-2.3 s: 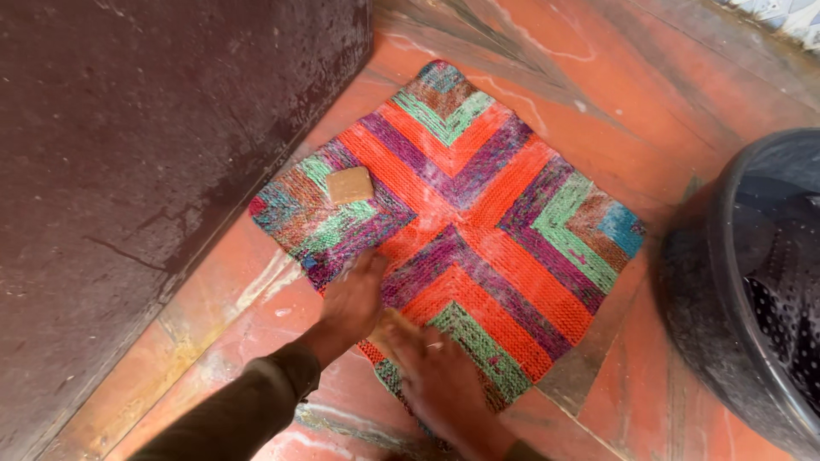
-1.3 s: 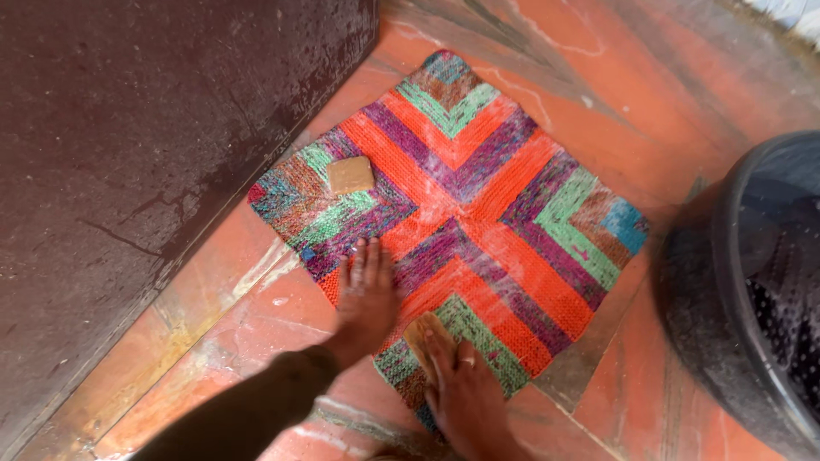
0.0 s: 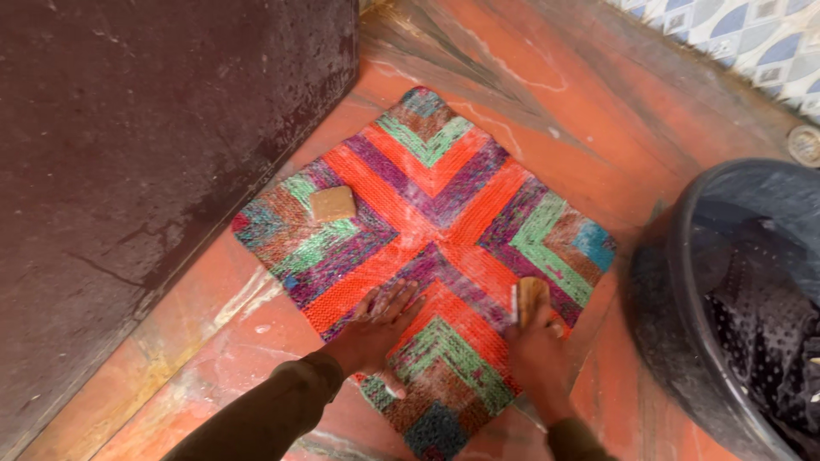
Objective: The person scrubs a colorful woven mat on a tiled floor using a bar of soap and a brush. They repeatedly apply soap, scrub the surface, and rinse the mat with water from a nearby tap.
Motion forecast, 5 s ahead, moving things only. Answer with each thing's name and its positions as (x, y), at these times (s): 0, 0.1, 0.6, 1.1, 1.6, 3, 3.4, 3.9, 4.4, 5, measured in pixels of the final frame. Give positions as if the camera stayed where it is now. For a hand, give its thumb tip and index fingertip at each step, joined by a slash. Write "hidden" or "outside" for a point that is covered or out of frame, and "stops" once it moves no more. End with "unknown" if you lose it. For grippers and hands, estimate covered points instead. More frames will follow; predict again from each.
tan bar of soap: (332, 204) (332, 204) (332, 204) (332, 196) hidden hidden (392, 269) stops
wooden scrub brush: (529, 307) (490, 315) (479, 304) (605, 381) (613, 380) stops
dark brown and cream curtain with rings: (766, 339) (766, 339) (766, 339) (766, 339) (766, 339) (766, 339) (766, 339) outside outside outside
left hand: (398, 403)/(422, 295) (399, 401)/(424, 293) (396, 400)/(421, 298) (346, 225)/(333, 181) (395, 258)/(396, 238) (762, 393)/(774, 351) (716, 367)/(694, 358) (673, 382)/(716, 363) (666, 330)/(689, 317) (640, 370)/(637, 362)
right hand: (513, 329)/(542, 298) (483, 341)/(507, 305) (477, 327)/(497, 284) (541, 347)/(557, 313) (431, 328)/(433, 288) outside outside (730, 406)/(743, 357) (732, 348)/(760, 315) (727, 411)/(736, 365)

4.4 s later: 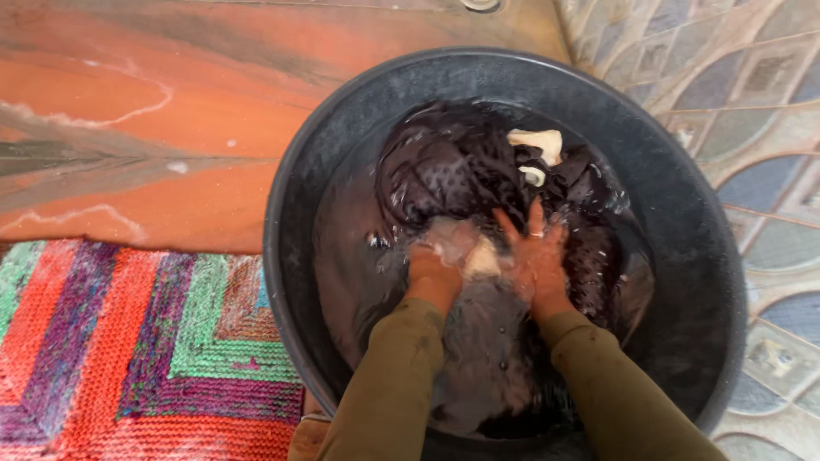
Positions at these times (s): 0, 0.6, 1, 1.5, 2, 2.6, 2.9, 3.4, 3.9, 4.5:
dark brown and cream curtain with rings: (500, 218) (481, 268) (553, 324) (527, 276) (453, 274) (452, 287) (451, 288) (614, 140) (743, 211) (529, 365)
left hand: (451, 280)/(461, 248) (440, 357)/(440, 343) outside/(556, 291) (464, 230)/(442, 192) (416, 346)/(434, 298) (437, 321)/(414, 302) (512, 26)/(520, 87) (749, 134)/outside (588, 407)/(578, 355) outside/(665, 185)
right hand: (500, 263)/(497, 214) (519, 355)/(500, 293) (700, 221)/(702, 208) (781, 115)/(755, 81) (480, 360)/(462, 293) (486, 368)/(467, 289) (479, 346)/(527, 204) unknown

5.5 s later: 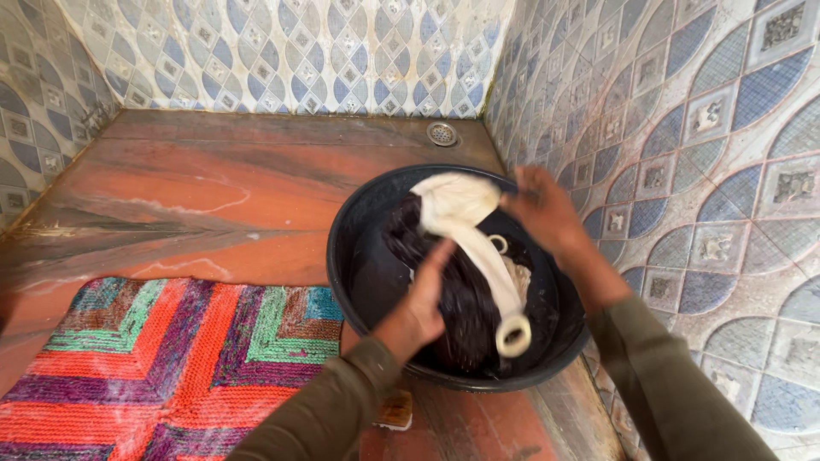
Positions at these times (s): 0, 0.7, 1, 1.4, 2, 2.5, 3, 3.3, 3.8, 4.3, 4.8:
dark brown and cream curtain with rings: (461, 269) (500, 193) (458, 288) (446, 294) (449, 279) (449, 305) (454, 296) (460, 237) (485, 226) (453, 272) (579, 186)
left hand: (448, 242)/(475, 250) (444, 87)/(462, 87) (461, 261)/(440, 263) (470, 321)/(462, 271) (474, 274)/(472, 245) (456, 294)/(461, 259) (447, 344)/(444, 323) (461, 248)/(407, 205) (490, 212)/(460, 160) (449, 334)/(445, 270) (516, 235)/(525, 194)
right hand: (501, 194)/(513, 167) (558, 170)/(560, 148) (529, 253)/(535, 228) (486, 288)/(477, 268) (500, 260)/(515, 253) (489, 302)/(488, 297) (494, 295)/(493, 293) (495, 153)/(490, 150) (527, 85)/(523, 70) (466, 333)/(462, 313) (654, 156)/(645, 95)

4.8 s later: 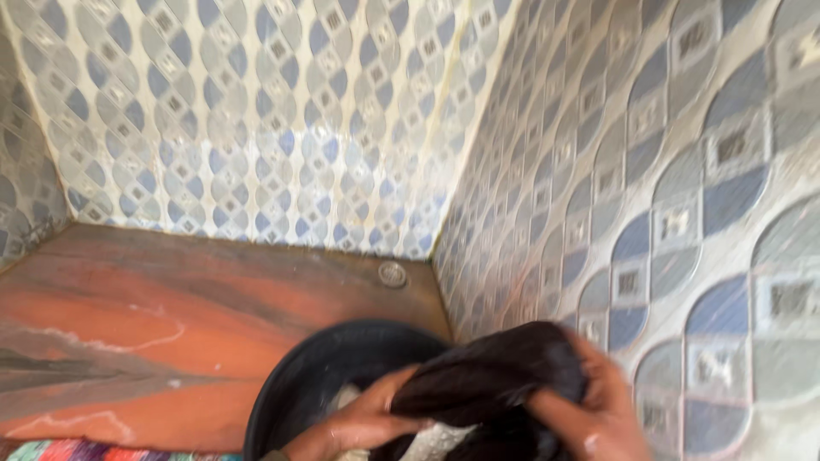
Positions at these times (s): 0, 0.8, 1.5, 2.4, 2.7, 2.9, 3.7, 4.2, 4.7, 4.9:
colorful woven mat: (102, 453) (102, 453) (102, 453) (102, 453) (102, 453) (102, 453) (102, 453) outside outside outside
dark brown and cream curtain with rings: (480, 391) outside (689, 195) (593, 253) (516, 311) (457, 327) hidden hidden hidden hidden
left hand: (431, 421)/(444, 376) outside (626, 123)/(709, 47) (544, 313)/(548, 289) (477, 346)/(477, 315) (334, 387)/(335, 367) outside outside outside outside
right hand: (528, 389)/(524, 330) outside outside (600, 259)/(621, 212) (495, 310)/(513, 276) (327, 358)/(358, 319) outside outside outside outside

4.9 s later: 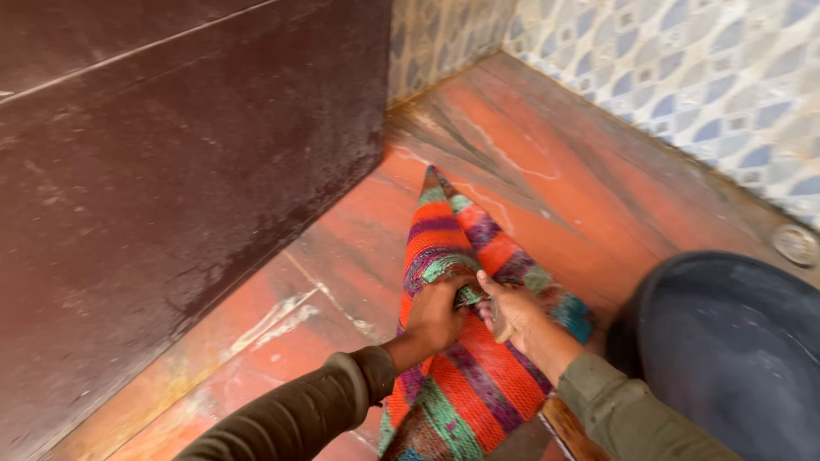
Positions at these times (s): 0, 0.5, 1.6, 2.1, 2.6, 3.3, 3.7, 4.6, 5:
colorful woven mat: (474, 327) (508, 320) (482, 299) (486, 293) (487, 285) (447, 301) stops
tan bar of soap: (500, 323) (546, 294) (516, 416) (492, 342) hidden hidden hidden hidden (513, 346)
left hand: (461, 312)/(475, 280) (458, 384)/(451, 346) (405, 353)/(411, 351) (385, 299)/(364, 273) (340, 279)/(329, 251) (443, 337)/(440, 305) (493, 341)/(488, 301) (486, 308)/(480, 284) (501, 371)/(503, 359)
right hand: (483, 285)/(488, 300) (549, 260)/(546, 256) (515, 376)/(506, 383) (476, 343)/(486, 340) (474, 341)/(482, 320) (487, 321)/(480, 321) (493, 322)/(491, 324) (713, 310)/(723, 296) (791, 347)/(773, 336)

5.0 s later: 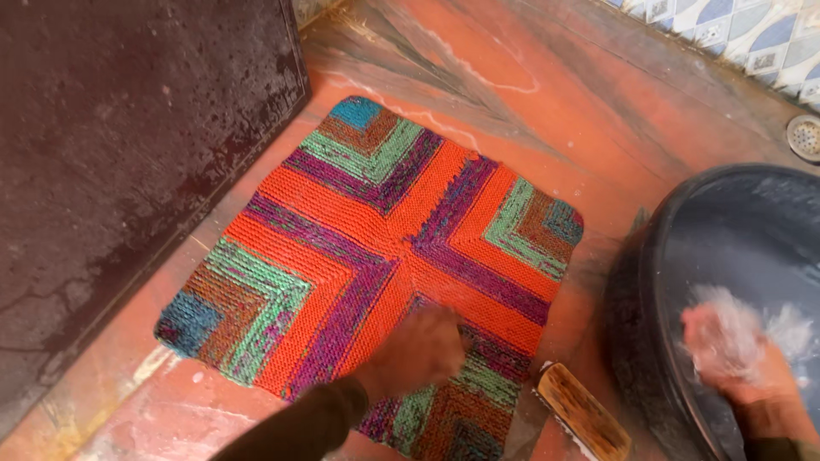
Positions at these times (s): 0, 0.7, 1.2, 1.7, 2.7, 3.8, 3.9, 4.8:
tan bar of soap: (463, 339) hidden hidden (419, 162) hidden hidden hidden hidden
left hand: (453, 357)/(455, 341) (387, 246)/(387, 215) (377, 167)/(368, 150) (409, 163)/(412, 139) (413, 142)/(411, 124) (326, 279)/(324, 266) (336, 315)/(332, 306) (267, 289)/(261, 263)
right hand: (782, 292)/(760, 278) (471, 273)/(485, 253) (476, 221)/(486, 203) (474, 220)/(485, 204) (474, 220)/(485, 204) (454, 252)/(469, 225) (421, 269)/(435, 238) (441, 380)/(443, 306)

